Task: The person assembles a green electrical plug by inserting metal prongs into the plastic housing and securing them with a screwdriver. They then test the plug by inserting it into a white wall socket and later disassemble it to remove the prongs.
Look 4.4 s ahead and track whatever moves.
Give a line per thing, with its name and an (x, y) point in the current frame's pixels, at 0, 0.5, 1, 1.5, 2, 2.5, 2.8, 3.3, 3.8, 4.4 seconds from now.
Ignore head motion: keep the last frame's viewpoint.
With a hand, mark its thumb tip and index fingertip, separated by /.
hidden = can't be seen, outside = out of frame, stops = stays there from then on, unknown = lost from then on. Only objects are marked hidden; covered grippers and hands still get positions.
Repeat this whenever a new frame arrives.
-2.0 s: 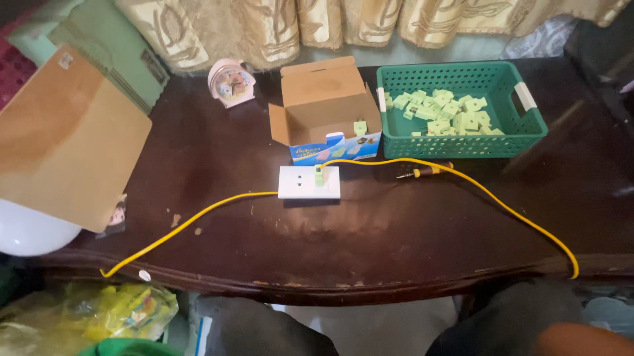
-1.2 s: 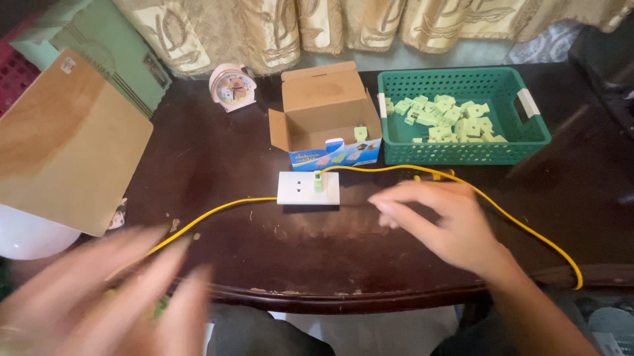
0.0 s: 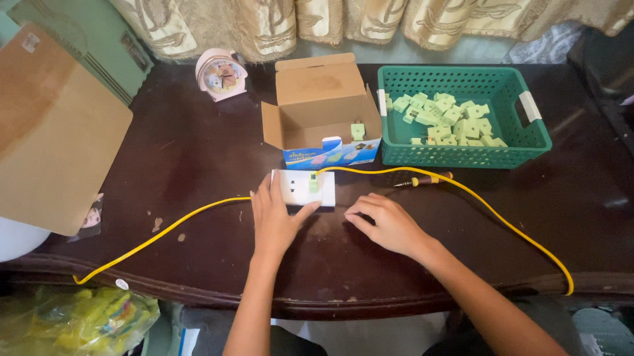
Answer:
light green plug housing: (313, 184) (313, 184) (311, 179) (312, 177) (313, 177) (325, 170) (331, 172) (361, 196) (374, 208) (383, 199)
yellow electrical cable: (481, 201) (481, 201) (480, 203) (480, 202) (480, 200) (487, 198) (489, 198) (511, 201) (538, 187) (556, 179)
maroon and yellow screwdriver: (424, 180) (424, 180) (424, 180) (424, 180) (424, 180) (424, 180) (424, 180) (424, 180) (426, 180) (439, 198)
left hand: (320, 205)/(275, 173) (323, 202)/(275, 174) (318, 206)/(274, 175) (316, 205)/(273, 175) (316, 206)/(273, 175) (321, 202)/(273, 176) (323, 204)/(274, 176) (367, 212)/(359, 186) (378, 221)/(370, 201) (385, 208)/(383, 190)
right hand: (349, 218)/(348, 220) (339, 205)/(334, 198) (298, 183)/(307, 178) (300, 182)/(312, 177) (302, 183)/(311, 177) (315, 173)/(316, 168) (323, 173)/(326, 167) (360, 198)/(362, 194) (424, 197)/(421, 176) (440, 205)/(436, 200)

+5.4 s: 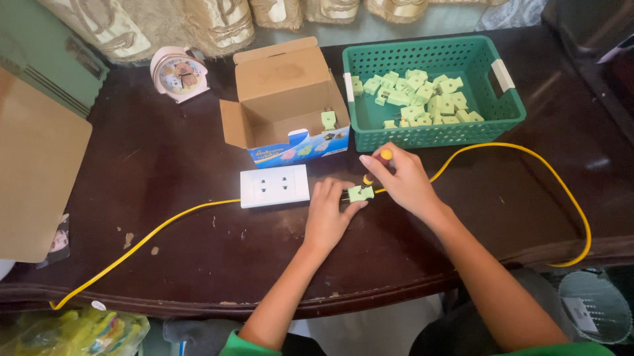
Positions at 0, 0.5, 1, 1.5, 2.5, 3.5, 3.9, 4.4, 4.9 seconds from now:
maroon and yellow screwdriver: (374, 171) (373, 173) (370, 172) (363, 173) (363, 173) (361, 171) (370, 172) stops
right hand: (362, 164)/(369, 169) (364, 165)/(368, 169) (354, 169)/(358, 144) (359, 160)/(360, 153) (355, 164)/(362, 150) (369, 154)/(354, 138) (358, 157)/(367, 150) (374, 148)/(362, 130) (359, 157)/(368, 152)

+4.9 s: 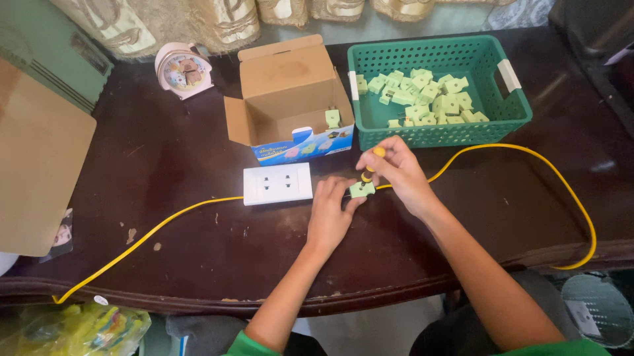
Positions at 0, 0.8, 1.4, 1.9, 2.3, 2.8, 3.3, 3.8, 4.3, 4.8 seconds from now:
light green plug housing: (362, 190) (362, 189) (361, 191) (362, 190) (362, 190) (361, 191) (367, 203) stops
maroon and yellow screwdriver: (371, 169) (374, 169) (367, 168) (371, 169) (368, 168) (373, 163) (379, 163) (378, 158) (378, 166) (376, 159)
small metal screw: hidden hidden hidden hidden hidden hidden (359, 191) (359, 191) (360, 188) (357, 171)
left hand: (365, 199)/(355, 185) (363, 199)/(355, 183) (363, 201)/(354, 186) (362, 200)/(355, 185) (363, 200)/(355, 185) (363, 200)/(354, 185) (368, 218)/(355, 188) (374, 213)/(352, 187) (376, 217)/(354, 191) (379, 212)/(358, 179)
right hand: (364, 154)/(372, 149) (365, 157)/(374, 150) (376, 147)/(361, 137) (363, 158)/(367, 154) (362, 159)/(364, 143) (370, 151)/(370, 142) (378, 143)/(381, 140) stops

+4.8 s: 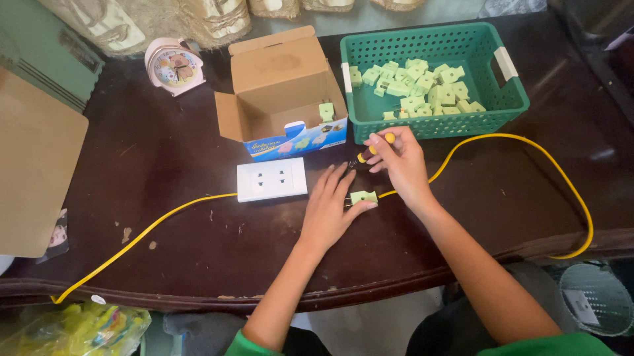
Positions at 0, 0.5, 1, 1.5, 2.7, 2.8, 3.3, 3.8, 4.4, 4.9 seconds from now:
maroon and yellow screwdriver: (369, 152) (372, 152) (395, 144) (395, 149) (389, 153) stops
left hand: (373, 206)/(353, 173) (378, 201)/(353, 171) (377, 206)/(351, 170) (368, 212)/(355, 179) (357, 213)/(353, 196) (355, 213)/(353, 195) (356, 205)/(352, 190) (350, 188)/(355, 180) (363, 215)/(352, 181) (363, 217)/(354, 182)
right hand: (370, 134)/(376, 134) (370, 132)/(375, 132) (399, 126)/(403, 126) (394, 156)/(390, 139) (379, 198)/(379, 199) (379, 197)/(379, 199) (377, 195)/(377, 196) (375, 197)/(376, 199) (375, 195)/(376, 199) (383, 191)/(382, 192)

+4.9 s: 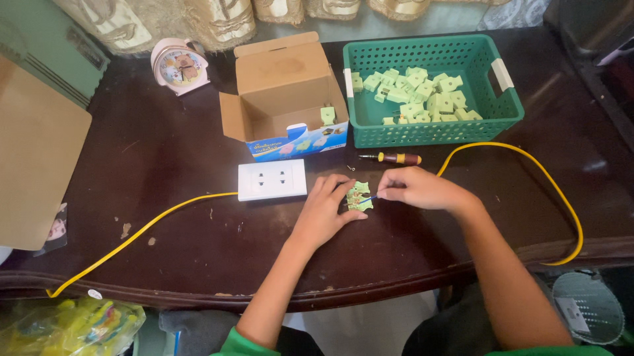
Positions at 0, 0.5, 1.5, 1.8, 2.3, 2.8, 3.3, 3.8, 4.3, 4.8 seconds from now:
yellow electrical cable: (518, 150) (527, 151) (520, 154) (517, 154) (518, 153) (523, 155) (519, 154) (546, 150) (555, 144) (555, 144)
brass plug prong: (352, 205) (359, 184) (351, 194) (350, 195) (332, 186) stops
brass plug prong: (354, 197) (361, 177) (357, 190) (357, 190) (353, 189) (355, 182) (353, 186) (345, 178) (344, 172) (338, 169)
left hand: (362, 221)/(354, 186) (366, 221)/(350, 171) (344, 187)/(348, 191) (343, 186)/(347, 190) (321, 187)/(318, 189) (344, 187)/(343, 174) (345, 189)/(347, 189) (337, 183)/(337, 184) (335, 178)/(336, 179) (329, 174)/(332, 172)
right hand: (382, 195)/(381, 196) (396, 183)/(393, 186) (384, 190)/(383, 195) (382, 192)/(381, 196) (385, 184)/(382, 190) (388, 180)/(384, 182) (383, 185)/(379, 186) (390, 160)/(393, 159) (400, 165)/(402, 151) (382, 175)/(386, 166)

